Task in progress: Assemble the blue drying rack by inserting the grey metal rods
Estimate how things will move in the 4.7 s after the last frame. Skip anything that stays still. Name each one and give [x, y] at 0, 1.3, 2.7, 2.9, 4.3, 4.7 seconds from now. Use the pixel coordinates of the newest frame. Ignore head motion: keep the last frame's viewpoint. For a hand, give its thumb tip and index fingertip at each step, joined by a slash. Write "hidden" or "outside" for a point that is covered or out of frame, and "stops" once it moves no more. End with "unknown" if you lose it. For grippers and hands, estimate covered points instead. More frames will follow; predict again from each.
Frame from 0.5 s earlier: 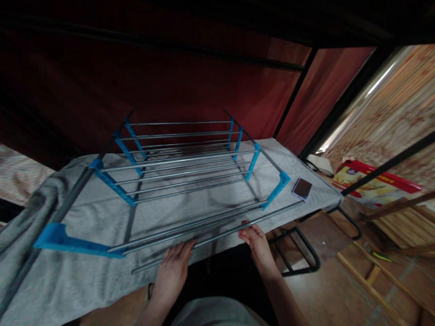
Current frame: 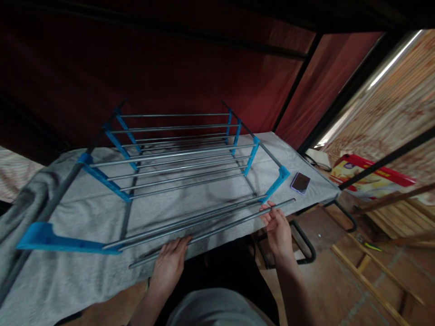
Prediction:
grey metal rod: [219, 230] [226, 229] [223, 230] [216, 233] [202, 238] [190, 244]
left hand: [184, 247]/[191, 238] [154, 257]/[155, 252] [139, 253]/[141, 253] [136, 255]/[138, 255] [156, 255]/[153, 251] [160, 252]/[157, 248]
right hand: [273, 209]/[271, 205] [294, 204]/[294, 203] unknown

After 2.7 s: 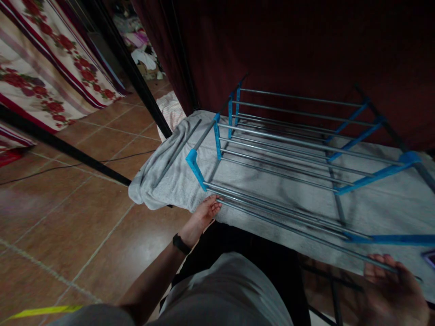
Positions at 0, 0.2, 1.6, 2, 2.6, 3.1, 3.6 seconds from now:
grey metal rod: [289, 229] [281, 226] [264, 220] [264, 220] [261, 218] [252, 212] [243, 208]
left hand: [217, 197]/[218, 197] [217, 197]/[217, 198] [235, 208]/[232, 203] [240, 208]/[237, 203] [244, 210]/[241, 206] stops

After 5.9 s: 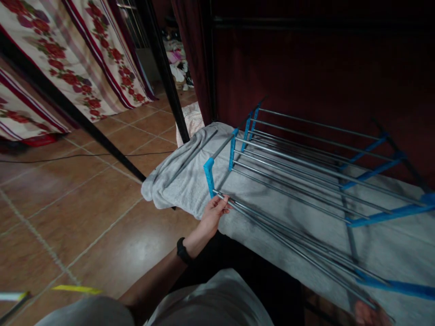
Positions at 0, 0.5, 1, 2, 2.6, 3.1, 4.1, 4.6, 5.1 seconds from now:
grey metal rod: [272, 234] [269, 232] [272, 234] [277, 241] [276, 240] [279, 242] [284, 248] [287, 249] [289, 250]
left hand: [229, 199]/[229, 200] [228, 199]/[226, 194] [222, 202]/[220, 198] [222, 210]/[220, 210] [221, 211]/[221, 206] [226, 212]/[222, 211] [238, 222]/[227, 224] [239, 225]/[233, 222] [242, 222]/[229, 228]

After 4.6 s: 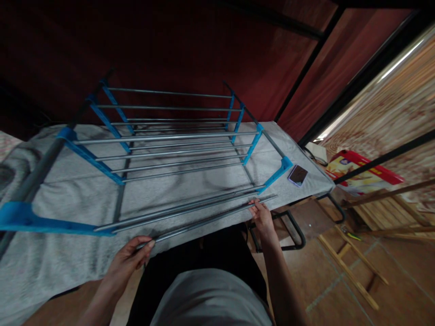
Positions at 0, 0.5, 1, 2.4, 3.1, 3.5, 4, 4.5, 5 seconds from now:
grey metal rod: [213, 218] [215, 218] [212, 219] [201, 223] [195, 224] [192, 225] [189, 221] [193, 236] [197, 242]
left hand: [157, 242]/[153, 243] [159, 236]/[150, 254] [156, 238]/[151, 241] [176, 232]/[174, 229] [179, 231]/[179, 227] [184, 231]/[184, 227] [197, 231]/[196, 214] [206, 229]/[208, 216] [205, 234]/[212, 225]
right hand: [255, 201]/[258, 203] [255, 201]/[257, 203] [258, 202]/[259, 202] [269, 209]/[270, 205] [265, 208]/[268, 208] [264, 210]/[264, 206] [263, 211]/[264, 209] [259, 212]/[261, 210] [261, 207]/[262, 206]

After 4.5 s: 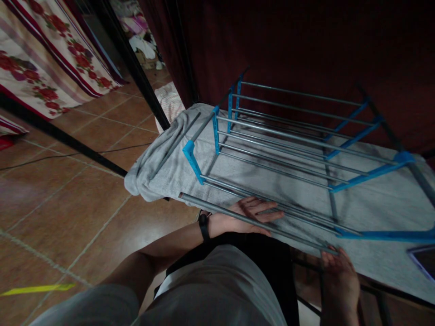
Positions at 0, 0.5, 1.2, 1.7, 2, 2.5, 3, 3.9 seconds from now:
grey metal rod: [250, 221] [251, 228] [251, 214] [256, 214] [258, 214] [258, 213] [258, 212] [255, 210]
left hand: [275, 225]/[281, 215] [271, 229]/[282, 226] [246, 212]/[249, 204] [231, 200]/[230, 202] [215, 194]/[217, 196] [200, 186]/[206, 189] [204, 187]/[206, 190] [219, 197]/[216, 197]
right hand: [331, 253]/[336, 253] [339, 250]/[339, 250] [345, 250]/[345, 252] unknown

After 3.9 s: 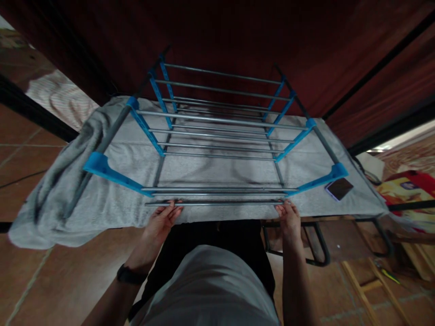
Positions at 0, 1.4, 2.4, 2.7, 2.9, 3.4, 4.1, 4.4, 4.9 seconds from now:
left hand: [176, 206]/[171, 208] [198, 206]/[195, 204] [211, 207]/[208, 204] [213, 205]/[211, 204] [214, 205]/[211, 204] [220, 207]/[217, 203] [220, 207]/[217, 207] stops
right hand: [285, 202]/[288, 203] [284, 201]/[286, 208] [282, 203]/[283, 201] [283, 202]/[285, 204] [283, 202]/[284, 203] [283, 203]/[284, 200] [266, 205]/[267, 208] [265, 204]/[266, 209] [254, 208]/[255, 207]

